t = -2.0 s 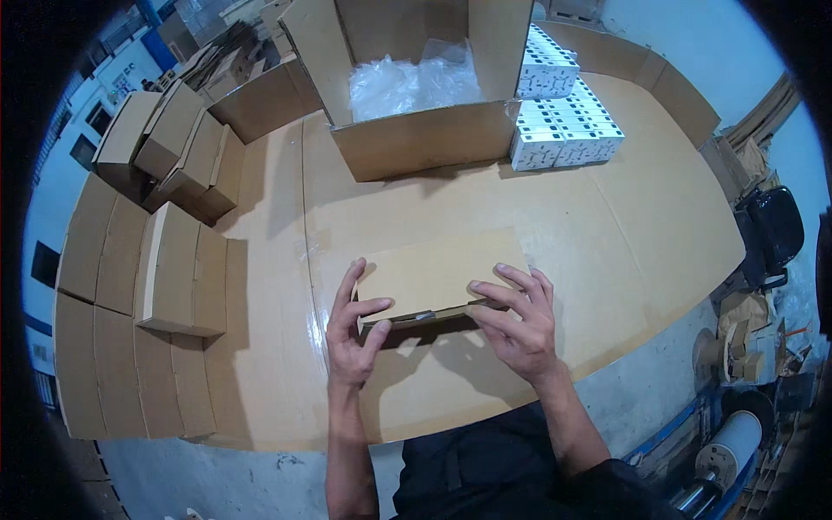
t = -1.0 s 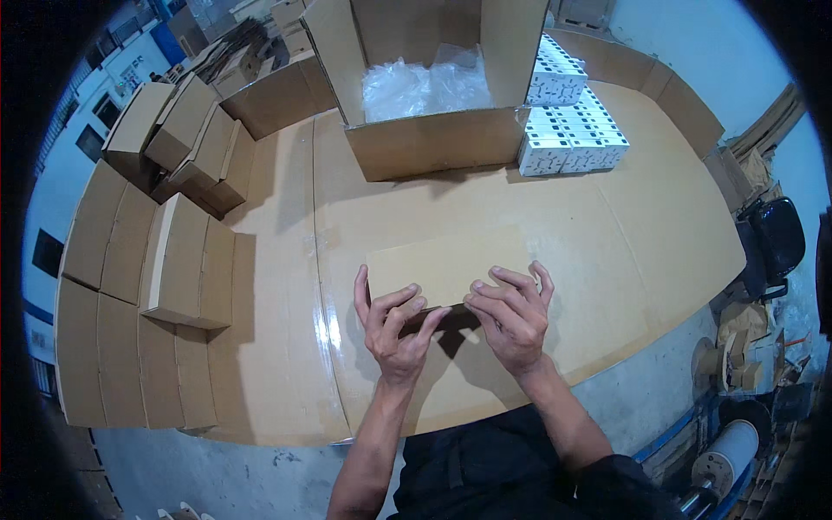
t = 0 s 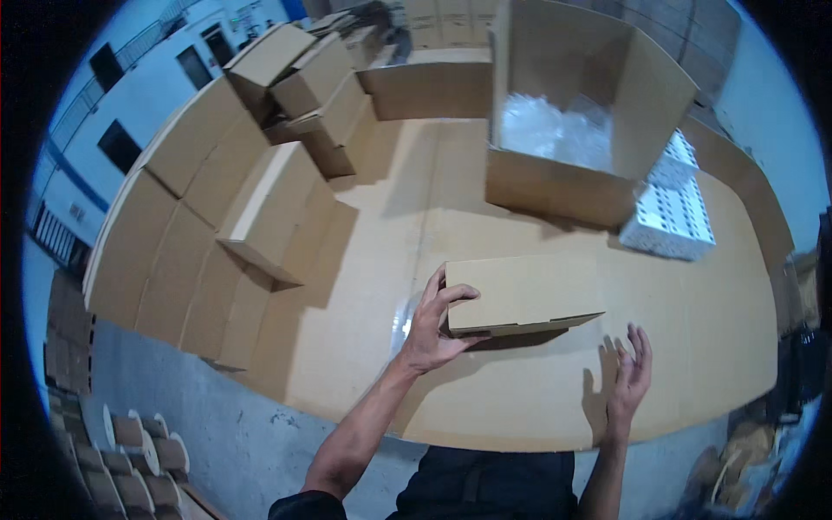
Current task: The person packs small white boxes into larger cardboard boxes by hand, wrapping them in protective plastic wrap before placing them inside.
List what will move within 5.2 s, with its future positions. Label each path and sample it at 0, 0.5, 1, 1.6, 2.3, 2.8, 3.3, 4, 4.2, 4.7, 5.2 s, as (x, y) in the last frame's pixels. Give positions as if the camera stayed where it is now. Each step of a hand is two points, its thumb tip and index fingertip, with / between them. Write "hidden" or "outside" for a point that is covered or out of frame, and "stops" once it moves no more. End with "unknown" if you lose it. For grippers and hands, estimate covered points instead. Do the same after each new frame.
closed brown cardboard box: (523, 296) (312, 172) (230, 172) (236, 177) stops
brown cardboard box with flap lid: (269, 62) (269, 62) (269, 62) (269, 62) (269, 62) (280, 52) (276, 14) (323, 52) (384, 177) (454, 273) (453, 272)
left hand: (488, 338)/(475, 292) (321, 237)/(267, 209) (243, 208)/(198, 200) (245, 203)/(192, 211) (303, 139)/(277, 120) (271, 91)/(253, 56) (265, 44)/(249, 12) (327, 148)/(290, 73) (394, 271)/(375, 215) (475, 371)/(479, 337) (463, 336)/(445, 295)
right hand: (629, 353)/(640, 326) (630, 350)/(637, 327) (629, 351)/(637, 327) (631, 349)/(638, 328) (629, 349)/(640, 331) (622, 351)/(634, 336) (622, 355)/(634, 340) (558, 296)/(572, 256) (516, 252)/(543, 203) (494, 259)/(509, 217) (492, 268)/(507, 225)

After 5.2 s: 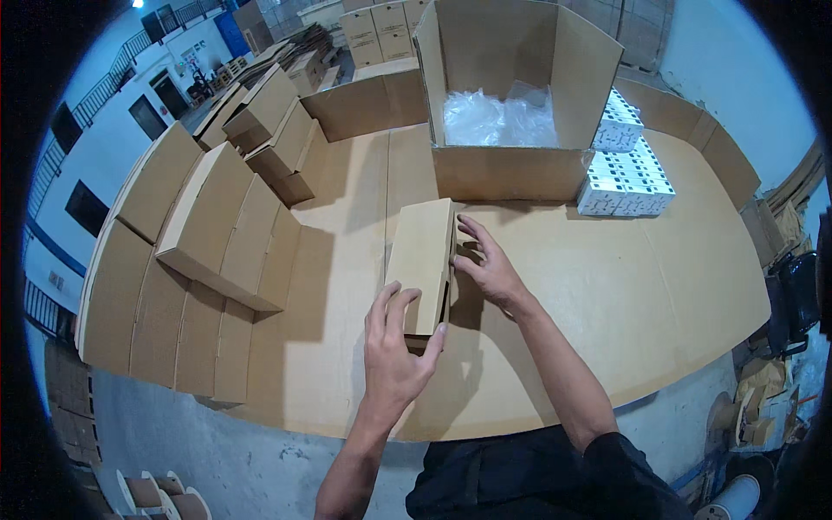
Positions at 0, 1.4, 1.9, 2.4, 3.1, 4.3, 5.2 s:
brown cardboard box with flap lid: (420, 269) (429, 260) (428, 263) (422, 260) (417, 232) (397, 236) (397, 236)
small white product box: hidden hidden hidden hidden hidden (653, 106) (626, 115)
left hand: (439, 327)/(415, 291) (477, 377)/(470, 337) (455, 398)/(395, 374) (472, 336)/(415, 316) (462, 295)/(408, 276) (527, 330)/(523, 301) (518, 327)/(524, 318)
right hand: (457, 259)/(465, 216) (453, 191)/(455, 186) (463, 201)/(480, 189) (475, 248)/(484, 232) (492, 227)/(502, 230) (648, 158)/(651, 150) (633, 129)/(632, 110)

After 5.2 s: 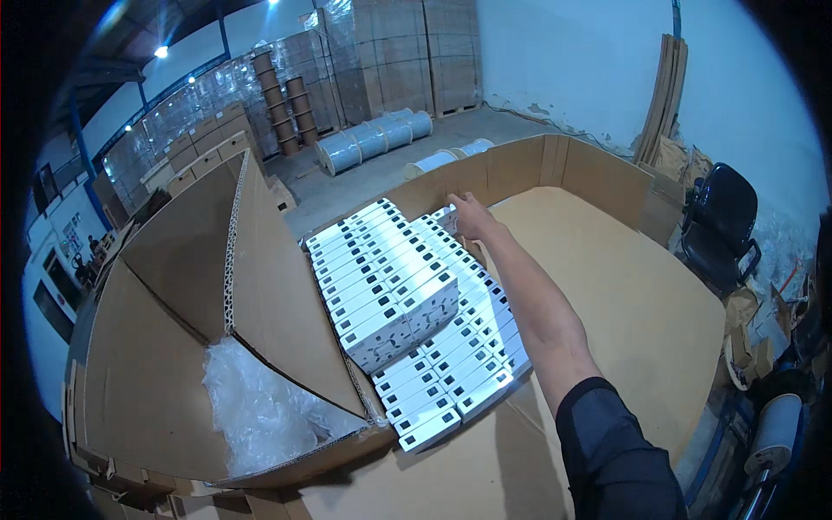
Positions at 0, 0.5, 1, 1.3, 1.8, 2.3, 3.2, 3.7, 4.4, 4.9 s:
small white product box: (445, 218) (460, 228) (560, 264) (589, 368) outside outside outside outside stops
left hand: outside outside outside outside (359, 516)/(349, 504) (347, 513)/(341, 504) (358, 512)/(335, 493) (293, 495)/(282, 487) (247, 361)/(238, 357) (213, 332)/(225, 328)
right hand: (463, 227)/(452, 201) (476, 231)/(470, 217) (564, 263)/(562, 248) (590, 352)/(596, 332) (452, 486)/(447, 469) (396, 518)/(379, 504) (406, 494)/(401, 476) (438, 470)/(434, 451) (430, 476)/(425, 460) (431, 475)/(427, 459)

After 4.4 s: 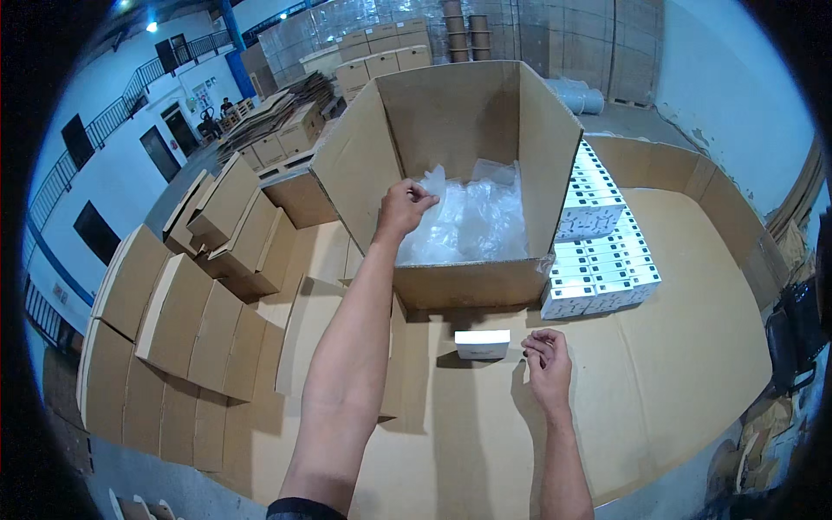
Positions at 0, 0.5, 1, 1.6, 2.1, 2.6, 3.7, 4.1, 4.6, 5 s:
clear plastic bag: (430, 190) (438, 176) (463, 210) (492, 361) (477, 356) (511, 371) (474, 389) (478, 386) (477, 390) (470, 390)
left hand: (443, 201)/(432, 198) (430, 168)/(439, 170) (448, 211)/(464, 210) (471, 383)/(475, 359) (460, 371)/(465, 369) (484, 390)/(476, 389) (449, 361)/(451, 362) (463, 368)/(451, 373) (444, 363)/(459, 370) (440, 362)/(452, 369)
right hand: (538, 350)/(543, 334) (539, 351)/(544, 335) (547, 339)/(553, 324) (512, 368)/(514, 357) (506, 355)/(506, 356) (555, 339)/(541, 346) (496, 415)/(502, 403) (497, 373)/(501, 373) (512, 354)/(512, 361) (508, 357)/(509, 364)

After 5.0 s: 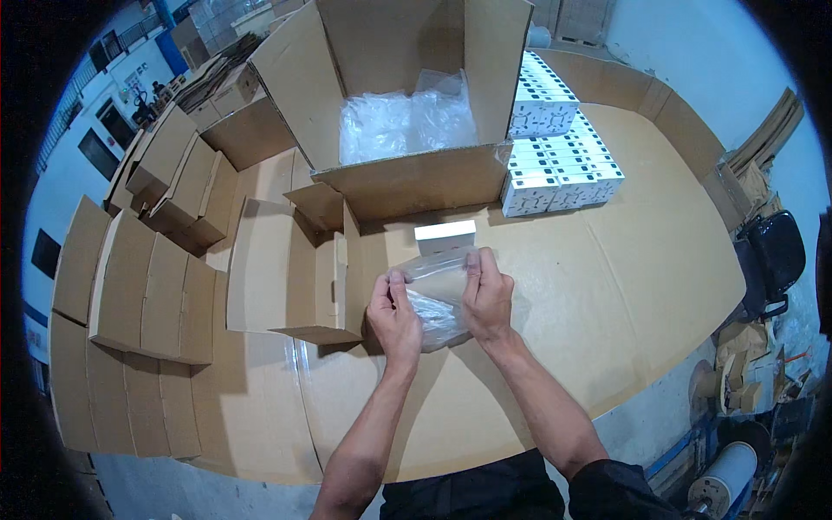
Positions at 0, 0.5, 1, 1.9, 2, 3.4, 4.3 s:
small white product box: (446, 238) (446, 238) (446, 238) (446, 238) (446, 238) (446, 238) (463, 237)
clear plastic bag: (435, 299) (434, 291) (448, 299) (453, 309) (452, 309) (459, 302) (444, 296)
left hand: (397, 271)/(411, 280) (411, 276)/(421, 284) (403, 272)/(419, 284) (420, 275)/(431, 290) (419, 274)/(429, 289) (463, 309)/(443, 285) (453, 304)/(432, 280)
right hand: (471, 255)/(473, 264) (456, 262)/(470, 273) (487, 243)/(486, 253) (469, 270)/(470, 263) (470, 270)/(471, 264) (493, 249)/(486, 251) (487, 240)/(484, 220)

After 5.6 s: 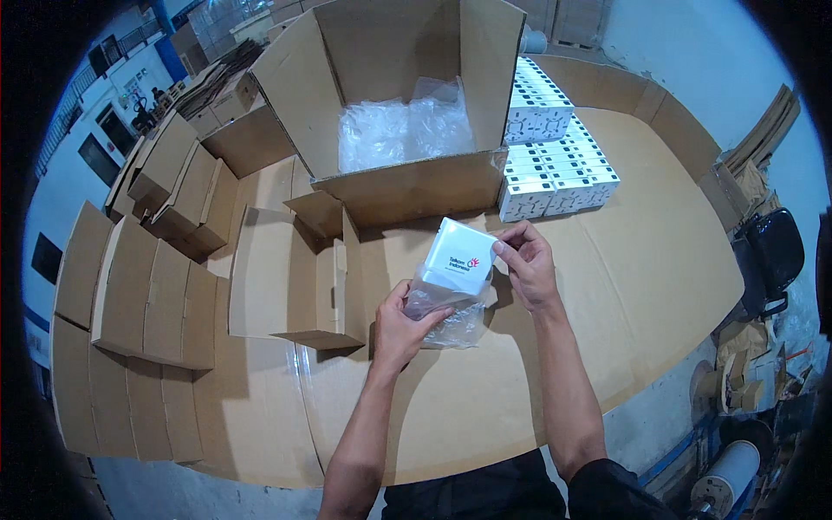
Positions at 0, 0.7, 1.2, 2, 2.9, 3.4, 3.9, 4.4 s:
small white product box: (460, 257) (453, 251) (449, 247) (452, 273) (451, 268) (450, 274) stops
clear plastic bag: (447, 309) (444, 301) (447, 295) (450, 273) (443, 259) (445, 267) stops
left hand: (454, 309)/(435, 289) (433, 260)/(439, 263) (417, 250)/(433, 253) (415, 249)/(433, 238) (396, 249)/(419, 235) (449, 271)/(443, 259) (444, 269)/(446, 262) (438, 256)/(430, 259)
right hand: (498, 243)/(503, 237) (484, 240)/(486, 230) (468, 265)/(475, 221) (482, 246)/(477, 239) (469, 263)/(472, 229) (468, 270)/(464, 253) (476, 272)/(471, 264) (480, 253)/(491, 261)

